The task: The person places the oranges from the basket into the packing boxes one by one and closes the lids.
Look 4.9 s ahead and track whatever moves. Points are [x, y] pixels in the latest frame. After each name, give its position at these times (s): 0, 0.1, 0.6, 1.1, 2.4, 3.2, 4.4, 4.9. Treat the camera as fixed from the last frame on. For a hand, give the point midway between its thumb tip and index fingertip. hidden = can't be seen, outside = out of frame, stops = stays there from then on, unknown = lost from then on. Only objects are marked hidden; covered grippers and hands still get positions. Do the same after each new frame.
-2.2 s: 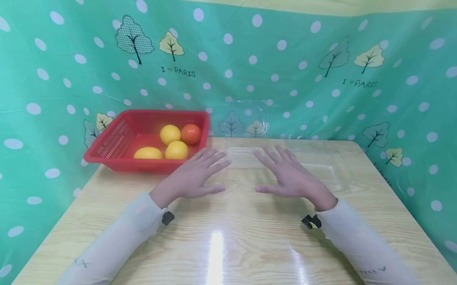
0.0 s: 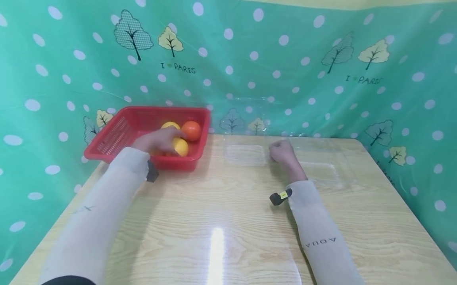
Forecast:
round yellow orange: [179, 148] [179, 148] [179, 147] [185, 131] [224, 126] [239, 143] stops
left hand: [180, 148] [180, 149] [182, 150] [187, 133] [229, 130] [245, 144] [235, 133] [209, 123]

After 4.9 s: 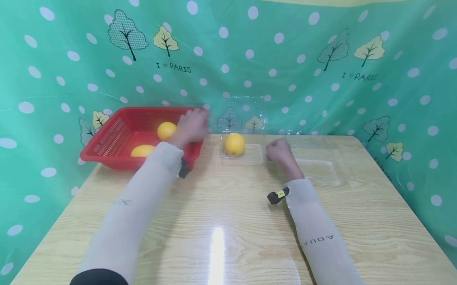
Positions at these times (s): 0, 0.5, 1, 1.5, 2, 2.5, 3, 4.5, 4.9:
red-orange fruit: [189, 130] [189, 130] [191, 131] [191, 131] [191, 131] [189, 125] [203, 117] [255, 138] [256, 144]
left hand: [206, 122] [192, 132] [194, 136] [191, 129] [189, 139] [188, 127] [206, 117] [257, 137] [261, 142]

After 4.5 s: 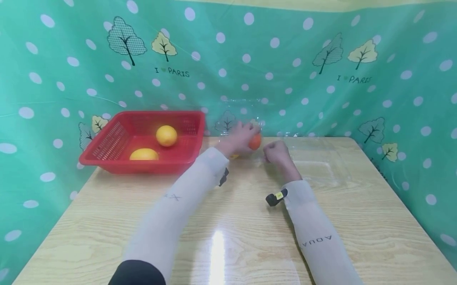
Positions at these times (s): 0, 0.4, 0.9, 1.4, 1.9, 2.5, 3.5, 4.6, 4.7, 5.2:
left hand: [255, 139] [259, 144] [257, 147] [255, 140] [235, 121] [220, 118] [221, 110] [221, 143] [222, 144] [222, 158]
right hand: [263, 152] [264, 152] [263, 151] [262, 151] [262, 152] [263, 153] [263, 154] [266, 141] [265, 143] [266, 158]

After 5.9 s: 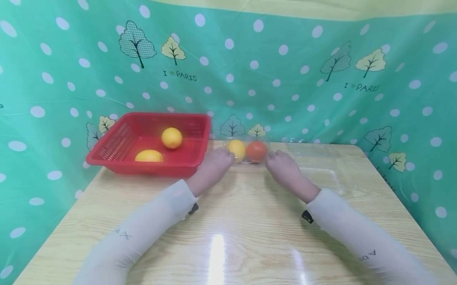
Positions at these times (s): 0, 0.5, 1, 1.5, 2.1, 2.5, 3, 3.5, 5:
left hand: [225, 163] [225, 163] [225, 162] [225, 163] [226, 162] [235, 155] [236, 153] [236, 148] [236, 148]
right hand: [269, 162] [269, 161] [268, 163] [267, 166] [265, 162] [257, 157] [257, 153] [258, 150] [308, 139]

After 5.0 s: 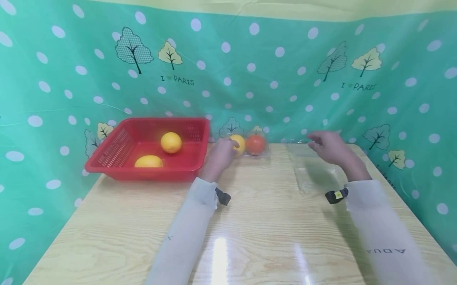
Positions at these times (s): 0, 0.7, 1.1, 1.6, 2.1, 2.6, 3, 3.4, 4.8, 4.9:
clear plastic clamshell box: [318, 169] [318, 169] [319, 169] [318, 167] [317, 162] [305, 160] [290, 159] [272, 160] [250, 164] [250, 164]
left hand: [235, 150] [234, 150] [234, 150] [235, 150] [234, 150] [235, 150] [233, 146] [220, 142] [156, 160] [154, 162]
right hand: [307, 140] [338, 147] [339, 157] [336, 160] [336, 154] [322, 153] [307, 154] [287, 154] [267, 154] [267, 155]

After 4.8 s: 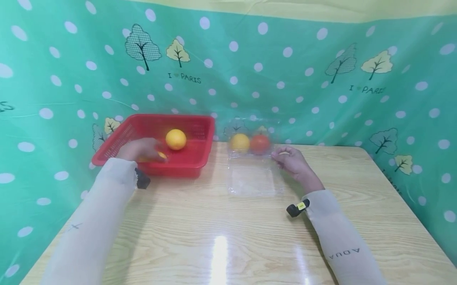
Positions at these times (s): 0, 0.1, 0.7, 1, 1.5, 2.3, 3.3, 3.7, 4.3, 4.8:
oval yellow orange: [155, 158] [155, 158] [157, 157] [159, 148] [175, 133] [220, 146] [242, 176] stops
left hand: [161, 157] [159, 158] [159, 160] [162, 152] [178, 135] [221, 150] [245, 182] [242, 183] [245, 179] [221, 154]

